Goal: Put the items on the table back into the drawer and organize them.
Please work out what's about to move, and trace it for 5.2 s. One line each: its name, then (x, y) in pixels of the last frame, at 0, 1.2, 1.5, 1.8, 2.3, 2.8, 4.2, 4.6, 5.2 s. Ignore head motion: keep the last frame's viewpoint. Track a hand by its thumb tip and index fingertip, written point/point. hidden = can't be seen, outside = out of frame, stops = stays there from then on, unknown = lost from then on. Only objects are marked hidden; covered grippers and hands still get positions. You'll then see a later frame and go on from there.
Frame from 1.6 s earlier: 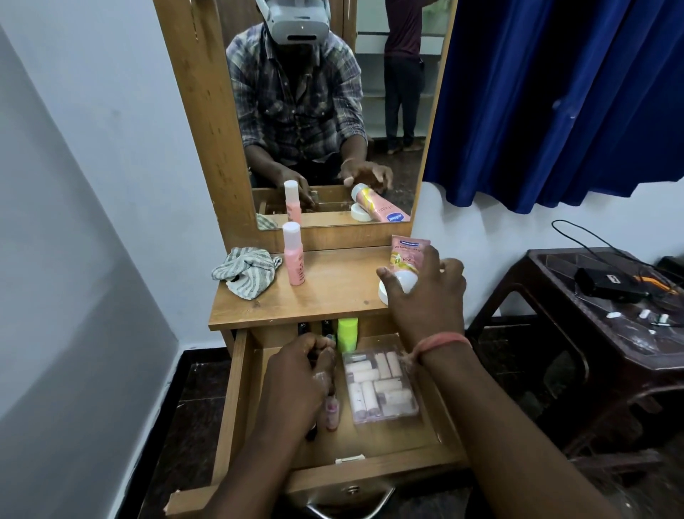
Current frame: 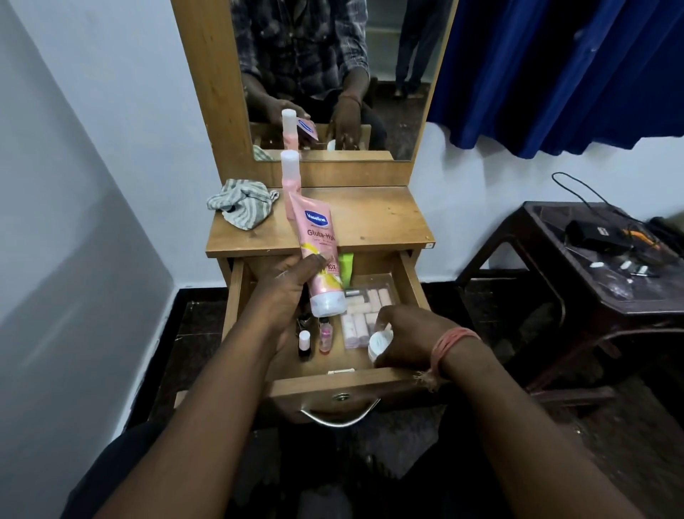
pink Vaseline lotion tube: (318, 255) (313, 254) (308, 252) (306, 251) (304, 250) (301, 250) (292, 252) (292, 249) (284, 250)
clear plastic box of pale rolls: (366, 316) (361, 305) (359, 303) (365, 302) (360, 325) (360, 325) (363, 319) (356, 299) (356, 299)
lime green bottle: (345, 269) (345, 269) (345, 269) (345, 269) (345, 269) (339, 263) (360, 272) (359, 299) (364, 339)
left hand: (324, 258)/(330, 257) (318, 257)/(324, 254) (313, 254)/(320, 253) (311, 253)/(316, 251) (310, 251)/(315, 249) (308, 253)/(314, 250) (299, 255)/(303, 252) (300, 253)/(304, 253) (293, 252)/(295, 255)

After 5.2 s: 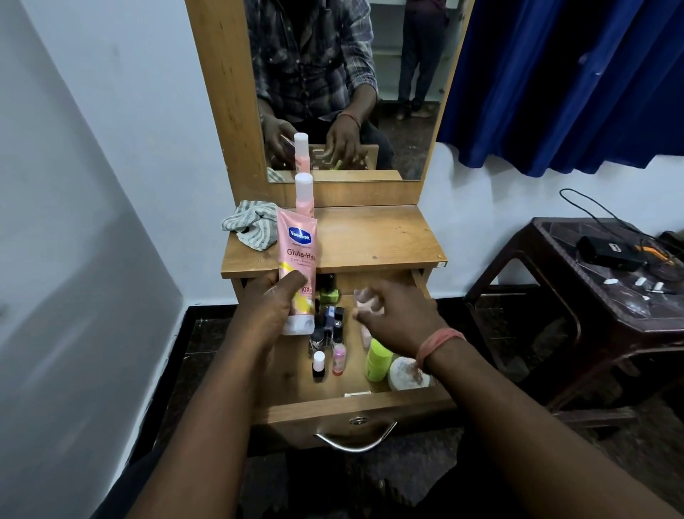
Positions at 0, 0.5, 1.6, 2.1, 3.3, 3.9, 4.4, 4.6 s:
blue nail polish bottle: (329, 320) (329, 320) (329, 320) (338, 293) (338, 300) (333, 298) stops
left hand: (308, 273)/(310, 276) (300, 264)/(301, 272) stops
right hand: (350, 311)/(359, 304) (335, 298)/(335, 298) (327, 297)/(328, 304) (346, 272)/(333, 280) (345, 303)/(338, 297) (343, 311)/(345, 300) (347, 312)/(348, 304) (359, 326)/(347, 324)

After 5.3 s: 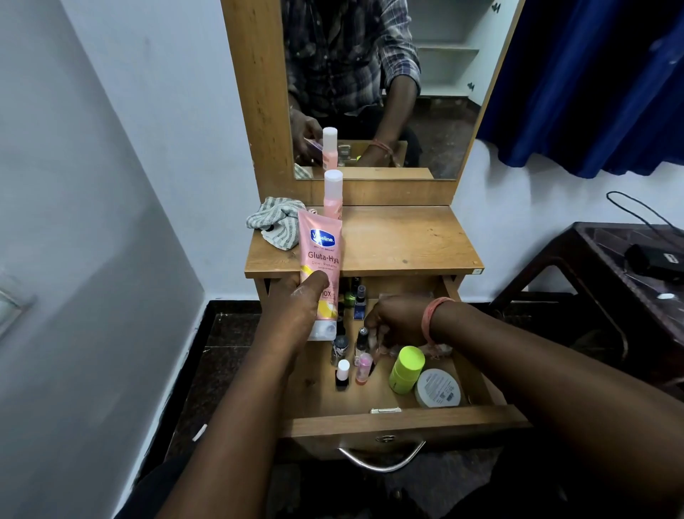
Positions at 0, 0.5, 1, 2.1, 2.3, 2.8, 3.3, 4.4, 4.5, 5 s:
pink Vaseline lotion tube: (321, 274) (320, 274) (320, 275) (317, 282) (313, 295) (298, 349) (303, 354) (304, 366) stops
small pinkish nail polish with black cap: (378, 340) (383, 321) (376, 312) (365, 318) stops
pink bottle with white cap: (332, 198) (332, 198) (332, 198) (332, 198) (332, 198) (332, 198) (332, 198) (332, 198) (329, 202) (404, 291)
left hand: (325, 275)/(326, 279) (325, 274)/(328, 275) (326, 276)/(327, 281) (323, 283)/(324, 284) (316, 296)/(320, 297) (299, 345)/(304, 345) (294, 347)/(295, 353) (306, 275)/(320, 275) (302, 276)/(320, 277) (315, 275)/(332, 275)
right hand: (386, 340)/(373, 336) (399, 319)/(384, 317) (378, 323)/(375, 315) (370, 328)/(373, 330) (381, 321)/(376, 317) (308, 364)/(315, 348) (297, 380)/(298, 368) (324, 187)/(353, 166) (315, 197)/(335, 179) (391, 293)/(396, 283)

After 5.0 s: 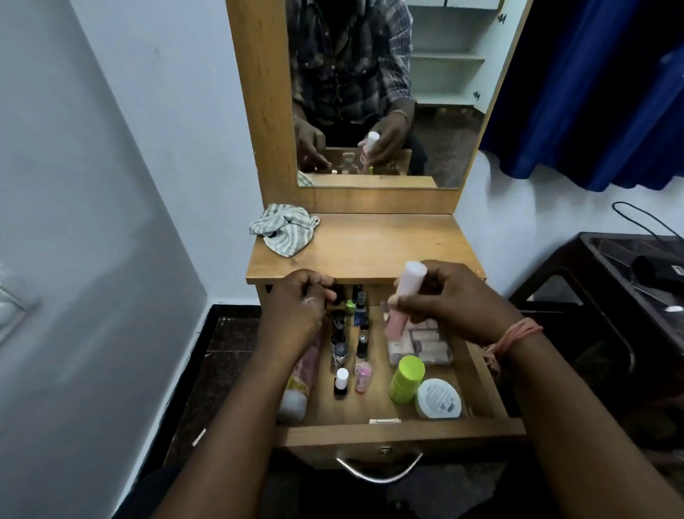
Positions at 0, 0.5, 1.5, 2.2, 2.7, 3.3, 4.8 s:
pink bottle with white cap: (404, 301) (387, 346) (390, 350) (379, 381) (381, 380) (382, 382) (401, 344)
left hand: (315, 283)/(333, 283) (322, 297)/(337, 295) (317, 297)/(332, 296) (305, 311)/(320, 310) (321, 312)/(333, 313) (327, 311)/(337, 311) (328, 310)/(336, 322)
right hand: (392, 302)/(397, 293) (378, 359)/(376, 338) (383, 318)/(388, 326) (389, 357)/(374, 348) (373, 353)/(374, 342) (386, 352)/(382, 347) (410, 327)/(404, 317)

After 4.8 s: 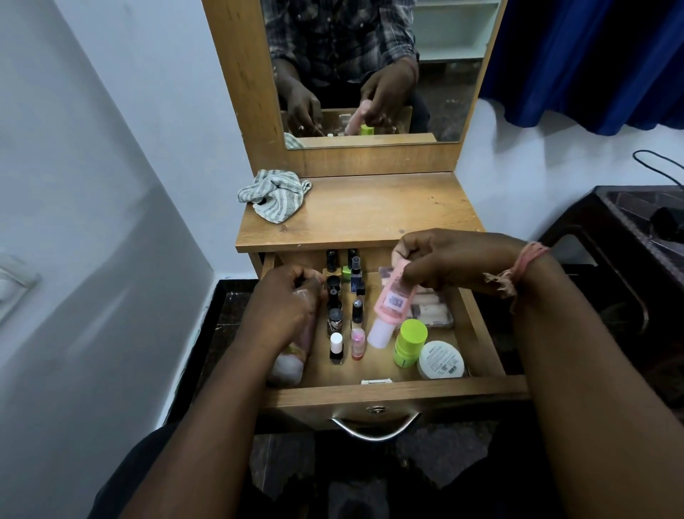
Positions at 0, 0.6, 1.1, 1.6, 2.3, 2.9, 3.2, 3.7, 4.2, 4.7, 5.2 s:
pink bottle with white cap: (391, 304) (354, 292) (358, 289) (375, 343) (375, 356) (345, 353) (335, 369) (337, 371) (354, 355) stops
left hand: (319, 274)/(327, 286) (329, 281)/(344, 301) (362, 261)/(347, 251) (325, 259)/(327, 257) (318, 257)/(321, 257) (317, 255)/(320, 259) (314, 257)/(319, 260) (315, 260)/(320, 264) (319, 267)/(324, 272) (262, 292)/(270, 299) (265, 289)/(267, 296)
right hand: (401, 287)/(396, 277) (386, 278)/(384, 271) (371, 291)/(365, 272) (387, 354)/(367, 331) (383, 369)/(362, 347) (362, 352)/(365, 327) (353, 368)/(358, 348) (346, 370)/(371, 357) (377, 334)/(379, 343) (438, 285)/(456, 267) (455, 291)/(464, 292)

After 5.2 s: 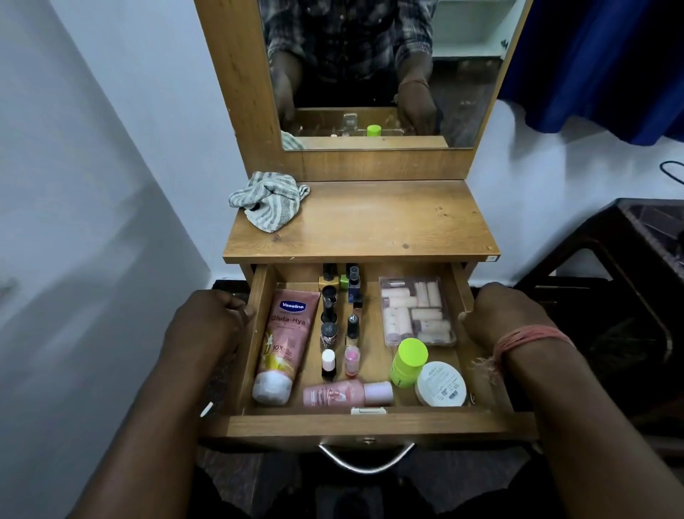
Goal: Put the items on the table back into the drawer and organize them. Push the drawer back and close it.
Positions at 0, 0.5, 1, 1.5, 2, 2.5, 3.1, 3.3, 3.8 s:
wooden drawer with metal handle: (362, 367) (361, 344) (361, 323) (361, 325) (361, 306) (360, 290) (358, 279) stops
left hand: (254, 304)/(256, 312) (249, 321)/(248, 324) (244, 323)/(248, 321) (292, 371)/(275, 331) (288, 324)/(285, 323) (324, 291)/(317, 293) (339, 323)/(332, 259) (342, 329)/(341, 262) (348, 327)/(353, 288)
right hand: (462, 314)/(473, 316) (464, 331)/(473, 336) (447, 309)/(481, 338) (436, 360)/(462, 328) (392, 319)/(400, 310) (384, 283)/(395, 289) (349, 311)/(369, 262) (346, 324)/(367, 263) (352, 315)/(357, 272)

